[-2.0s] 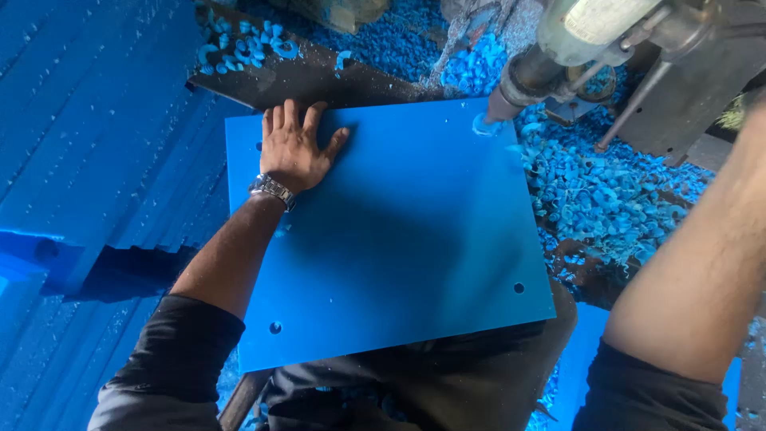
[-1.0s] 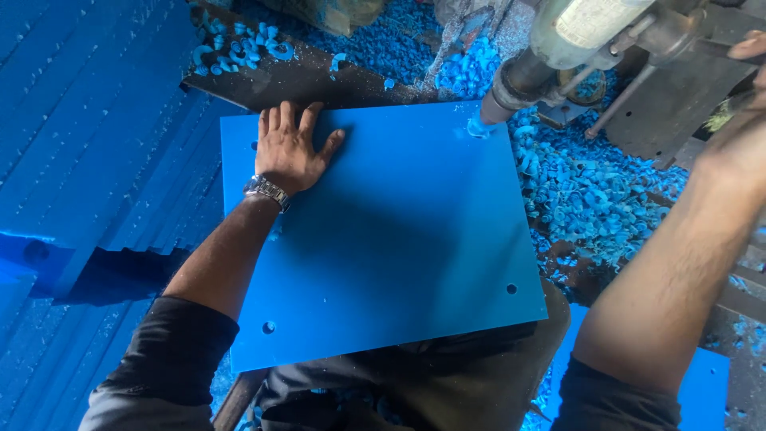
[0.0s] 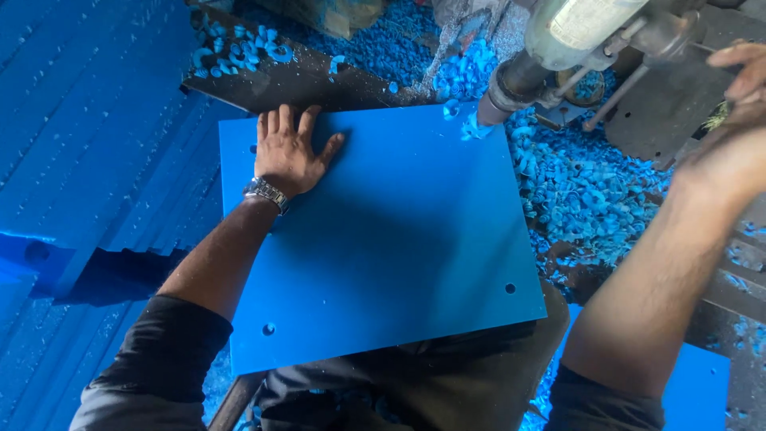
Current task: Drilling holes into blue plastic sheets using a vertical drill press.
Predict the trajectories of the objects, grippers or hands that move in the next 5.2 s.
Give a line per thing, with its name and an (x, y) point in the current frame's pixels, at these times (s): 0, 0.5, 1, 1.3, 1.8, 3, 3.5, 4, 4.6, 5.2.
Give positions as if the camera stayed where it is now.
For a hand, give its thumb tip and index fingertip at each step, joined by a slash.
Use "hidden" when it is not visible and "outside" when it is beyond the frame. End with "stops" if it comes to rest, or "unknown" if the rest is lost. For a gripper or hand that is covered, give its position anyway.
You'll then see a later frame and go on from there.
blue plastic sheet with corner holes: (377, 232) (378, 233) (378, 233) (379, 234) (377, 234) (373, 231) (373, 229) (371, 232) (362, 245) (355, 304)
drill press spoked feed handle: (692, 46) (698, 52) (691, 47) (688, 48) (690, 54) (665, 52) (675, 57) (683, 62) (660, 60) (633, 61)
left hand: (339, 137)/(313, 102) (339, 136)/(312, 102) (338, 138)/(313, 104) (337, 137)/(312, 104) (337, 138)/(312, 105) (335, 139)/(308, 105) (340, 138)/(317, 99) (339, 144)/(321, 102) (393, 160)/(369, 109) (403, 227)/(387, 172)
right hand: outside/(735, 109) outside/(731, 115) (756, 101)/(719, 109) (750, 102)/(712, 102) (749, 116)/(713, 125) (741, 147)/(709, 148) unknown

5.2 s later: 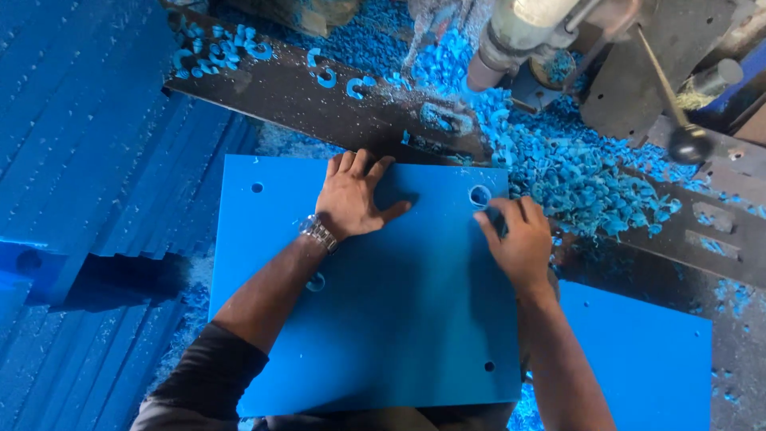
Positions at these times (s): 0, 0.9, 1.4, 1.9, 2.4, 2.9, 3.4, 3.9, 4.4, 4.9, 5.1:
blue plastic sheet with corner holes: (365, 284) (366, 287) (364, 282) (384, 295) (374, 273) (341, 223) (326, 228) (318, 224) (324, 229) (346, 229) (355, 226)
drill press spoked feed handle: (630, 24) (630, 24) (630, 24) (630, 24) (630, 24) (630, 24) (630, 24) (646, 32) (635, 66) (641, 73) (641, 72)
left hand: (406, 208)/(387, 157) (410, 215)/(392, 159) (411, 208)/(390, 154) outside/(511, 421) (361, 424)/(388, 387) (235, 322)/(191, 289) (260, 310)/(209, 273) (256, 301)/(196, 273) (250, 289)/(192, 243) (246, 261)/(225, 203) (268, 241)/(238, 189)
right hand: (478, 217)/(495, 206) (481, 189)/(484, 189) (573, 213)/(589, 211) (511, 216)/(514, 215) (507, 218)/(507, 220) (480, 267)/(466, 280) (658, 116)/(681, 102) (592, 43)/(604, 42) (596, 94)/(584, 118) (595, 100)/(581, 120) (594, 100)/(581, 119)

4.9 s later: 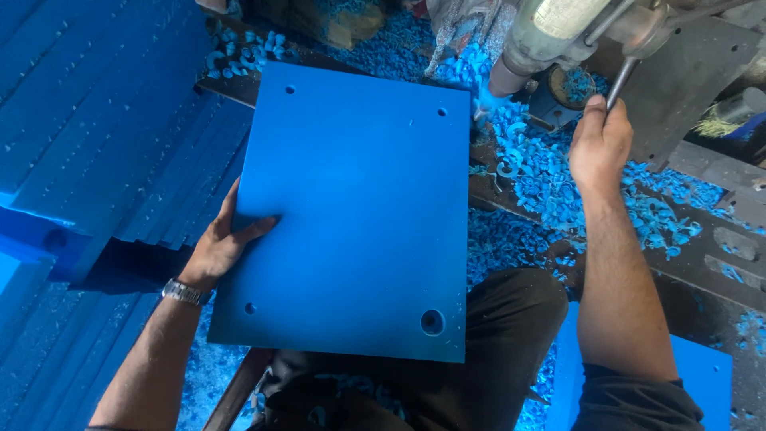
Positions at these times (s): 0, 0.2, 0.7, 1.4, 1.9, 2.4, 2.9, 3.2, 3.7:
blue plastic sheet with corner holes: (353, 211) (362, 210) (366, 209) (416, 200) (316, 238) (379, 211) (385, 213) (363, 220) (373, 218)
left hand: (256, 229)/(243, 178) (278, 214)/(255, 167) (284, 215)/(257, 165) (339, 199)/(311, 151) (232, 255)/(205, 210) (298, 219)/(271, 172) (306, 220)/(279, 173) (281, 233)/(252, 188) (294, 226)/(263, 185)

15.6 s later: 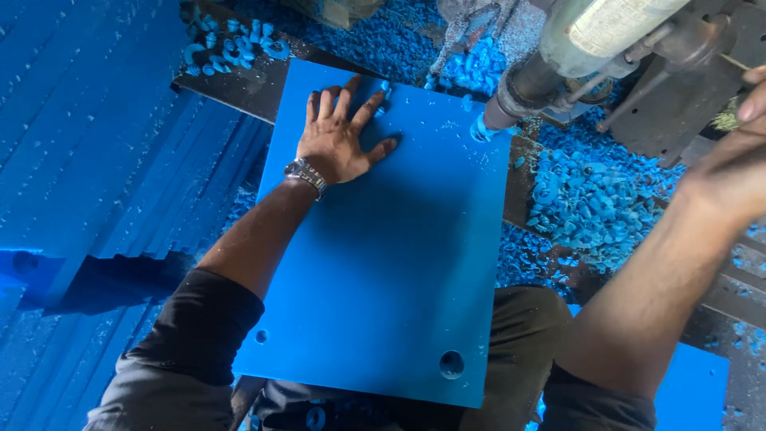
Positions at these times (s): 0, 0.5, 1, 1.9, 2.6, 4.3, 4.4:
drill press spoked feed handle: (718, 53) (716, 56) (716, 58) (717, 63) (720, 62) (685, 73) (691, 81)

